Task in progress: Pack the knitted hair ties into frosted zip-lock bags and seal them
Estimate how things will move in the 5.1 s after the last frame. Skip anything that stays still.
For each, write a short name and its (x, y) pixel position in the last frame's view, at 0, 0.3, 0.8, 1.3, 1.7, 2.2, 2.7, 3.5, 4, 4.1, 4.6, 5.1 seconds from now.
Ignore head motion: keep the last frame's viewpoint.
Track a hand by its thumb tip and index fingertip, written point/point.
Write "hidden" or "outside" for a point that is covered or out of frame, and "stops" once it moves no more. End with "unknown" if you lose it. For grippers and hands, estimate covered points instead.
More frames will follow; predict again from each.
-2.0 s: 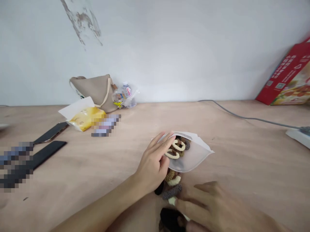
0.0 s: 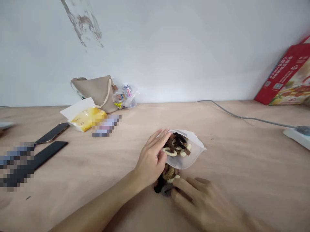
frosted zip-lock bag: (182, 149) (175, 143) (175, 144) (177, 145) (176, 145) (176, 146) (176, 142) (173, 133) (172, 132) (172, 132) (173, 132) (174, 135)
black knitted hair tie: (180, 140) (172, 136) (173, 137) (173, 136) (174, 137) hidden hidden hidden hidden hidden hidden hidden
gray knitted hair tie: (168, 189) (175, 189) (180, 193) (178, 157) (178, 157) (177, 159) (177, 159) (174, 146) (175, 146) (174, 146) (175, 146) (182, 147)
cream knitted hair tie: (174, 178) (174, 178) (174, 178) (174, 178) (176, 185) (169, 135) (169, 134) (163, 127) hidden hidden hidden hidden
tan knitted hair tie: (169, 173) (169, 173) (169, 173) (169, 173) (169, 173) (169, 180) (182, 136) (177, 130) hidden hidden hidden hidden
gray knitted hair tie: hidden hidden hidden hidden hidden hidden hidden (168, 167) (172, 134) (171, 134) (172, 134) (177, 137)
gray knitted hair tie: hidden hidden hidden hidden hidden hidden (158, 161) (158, 161) (161, 160) (160, 174) (164, 135) (167, 137)
black knitted hair tie: (159, 184) (159, 184) (159, 184) (159, 184) (159, 184) (159, 184) (159, 184) (159, 184) (159, 184) (159, 184) (159, 185) (182, 133)
left hand: (160, 150)/(173, 132) (156, 146)/(165, 126) (157, 147)/(167, 127) (157, 147)/(168, 128) (157, 148)/(169, 128) (156, 147)/(167, 129) (158, 139)/(167, 121) (155, 130)/(163, 115) (156, 131)/(166, 116) (157, 131)/(166, 115) (156, 131)/(166, 116) (159, 135)/(171, 120)
right hand: (181, 198)/(176, 200) (186, 195)/(184, 205) (189, 193)/(188, 200) (183, 190)/(178, 190) (180, 190)/(179, 194) (178, 187)/(173, 188) (190, 175)/(183, 178) (179, 163)/(179, 170) (169, 168)/(158, 168) (170, 170)/(159, 167) (161, 189)/(160, 192) (198, 144)/(192, 132)

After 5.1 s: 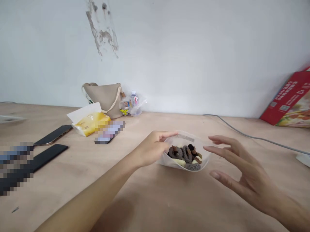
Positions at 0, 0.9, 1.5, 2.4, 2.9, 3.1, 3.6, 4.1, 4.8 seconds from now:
frosted zip-lock bag: (185, 152) (189, 167) (194, 172) (196, 194) (201, 201) (205, 203) (187, 192) (179, 188) (189, 178)
left hand: (168, 150)/(181, 135) (173, 154)/(163, 144) (161, 182)/(158, 159) (201, 227)/(192, 164) outside/(183, 167) (183, 231)/(173, 174) (246, 231)/(239, 229) (231, 214)/(227, 209) (205, 211)/(200, 211)
right hand: (211, 165)/(205, 151) (203, 158)/(197, 150) (252, 190)/(241, 170) (191, 220)/(189, 170) outside/(214, 173) (250, 223)/(242, 185) (241, 211)/(229, 194) (225, 194)/(213, 188) (229, 196)/(226, 187)

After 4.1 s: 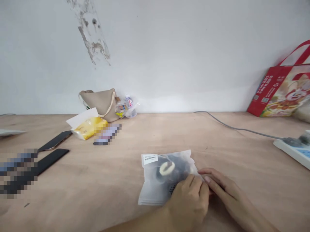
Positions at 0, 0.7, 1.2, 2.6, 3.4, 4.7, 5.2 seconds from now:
frosted zip-lock bag: (169, 178) (177, 169) (177, 170) hidden hidden hidden hidden
frosted zip-lock bag: hidden hidden hidden (163, 124) (173, 143) (166, 140) (170, 145)
left hand: (208, 192)/(207, 190) (186, 191)/(183, 193) (142, 166)/(142, 175) (148, 124)/(150, 125) (160, 144)/(165, 144) (153, 146)/(163, 135) (152, 151)/(164, 139)
right hand: (205, 177)/(197, 174) (210, 180)/(209, 173) (207, 165)/(203, 165) (184, 131)/(182, 128) (181, 155)/(171, 159) (186, 163)/(179, 160) (191, 183)/(189, 186)

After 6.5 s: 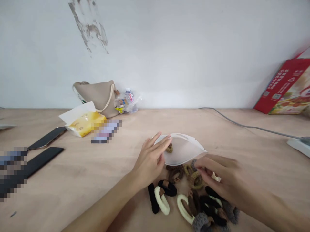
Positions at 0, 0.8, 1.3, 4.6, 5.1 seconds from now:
frosted zip-lock bag: (182, 149) (182, 150) (180, 147) (185, 152) (185, 154)
tan knitted hair tie: (196, 180) (196, 180) (176, 151) hidden hidden
gray knitted hair tie: (201, 222) (201, 222) (201, 222) (192, 208) (182, 160)
gray knitted hair tie: (198, 168) (198, 168) (198, 168) (198, 168) (206, 164)
right hand: (203, 170)/(196, 174) (193, 177)/(189, 180) (189, 166)/(181, 171) (201, 216)/(194, 215) (208, 170)/(200, 169)

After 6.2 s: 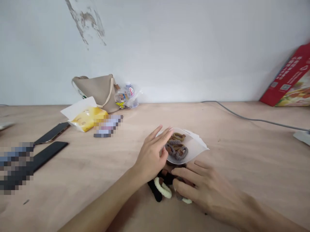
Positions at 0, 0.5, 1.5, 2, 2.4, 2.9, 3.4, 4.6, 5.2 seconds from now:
frosted zip-lock bag: (183, 146) (182, 145) (185, 147) (187, 149) (188, 149) (184, 151) (188, 152) (190, 151) (188, 141)
cream knitted hair tie: (163, 188) (163, 188) (180, 152) (173, 154) (174, 154) (172, 156) (174, 156) (176, 155) hidden
black knitted hair tie: (155, 191) (155, 191) (155, 191) (163, 203) (189, 145) (185, 146) (187, 145) hidden hidden
black knitted hair tie: (167, 177) (167, 177) (167, 177) (167, 177) (169, 174) (184, 140) hidden hidden hidden
black knitted hair tie: (209, 200) (209, 200) (209, 200) (209, 200) (207, 194) (206, 188) (204, 183) (192, 159) (184, 152)
black knitted hair tie: (222, 191) (222, 191) (222, 191) (222, 191) (222, 191) hidden hidden (208, 170) (192, 146)
cream knitted hair tie: (217, 181) (217, 181) (217, 181) (217, 181) (217, 181) (217, 181) (217, 181) hidden (218, 174)
left hand: (161, 147)/(175, 130) (161, 147)/(174, 131) (162, 150)/(177, 133) (162, 149)/(178, 133) (163, 149)/(177, 133) (162, 149)/(177, 132) (163, 149)/(178, 133) (162, 153)/(178, 132) (170, 137)/(177, 120)
right hand: (183, 184)/(177, 188) (198, 167)/(182, 160) (190, 172)/(175, 161) (161, 203)/(166, 216) (174, 190)/(169, 190) (196, 178)/(188, 179) (216, 199)/(200, 186) (227, 185)/(212, 178) (226, 181)/(214, 175)

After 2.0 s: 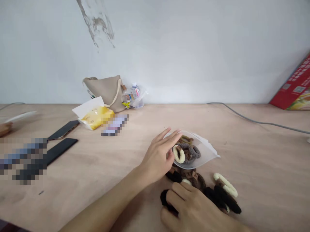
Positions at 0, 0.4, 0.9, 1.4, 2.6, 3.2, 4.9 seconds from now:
frosted zip-lock bag: (193, 150) (194, 150) (190, 151) (194, 152) (196, 151) (194, 141) (205, 146)
black knitted hair tie: (168, 200) (195, 145) (192, 146) (194, 145) hidden hidden hidden
black knitted hair tie: (174, 175) (174, 173) (190, 140) hidden hidden hidden hidden
black knitted hair tie: (215, 198) (213, 194) (212, 188) (210, 183) (197, 159) (189, 152) hidden
black knitted hair tie: (229, 199) (229, 199) hidden hidden (215, 171) (199, 146) hidden
cream knitted hair tie: (226, 184) (226, 184) (226, 184) (226, 184) hidden (224, 175) (189, 138)
cream knitted hair tie: (214, 206) (214, 206) (214, 206) (214, 206) (214, 206) (214, 206) (201, 143)
cream knitted hair tie: (187, 185) (187, 185) (187, 185) (187, 185) (187, 185) (187, 185) (184, 194)
left hand: (168, 149)/(184, 133) (169, 148)/(183, 133) (168, 148)/(182, 132) (169, 149)/(184, 133) (168, 152)/(184, 132) (176, 137)/(183, 120) (179, 142)/(192, 127)
right hand: (167, 201)/(171, 214) (179, 189)/(173, 189) (202, 178)/(193, 179) (222, 200)/(206, 186) (234, 187)/(218, 179) (233, 183)/(220, 177) (195, 201)/(187, 205)

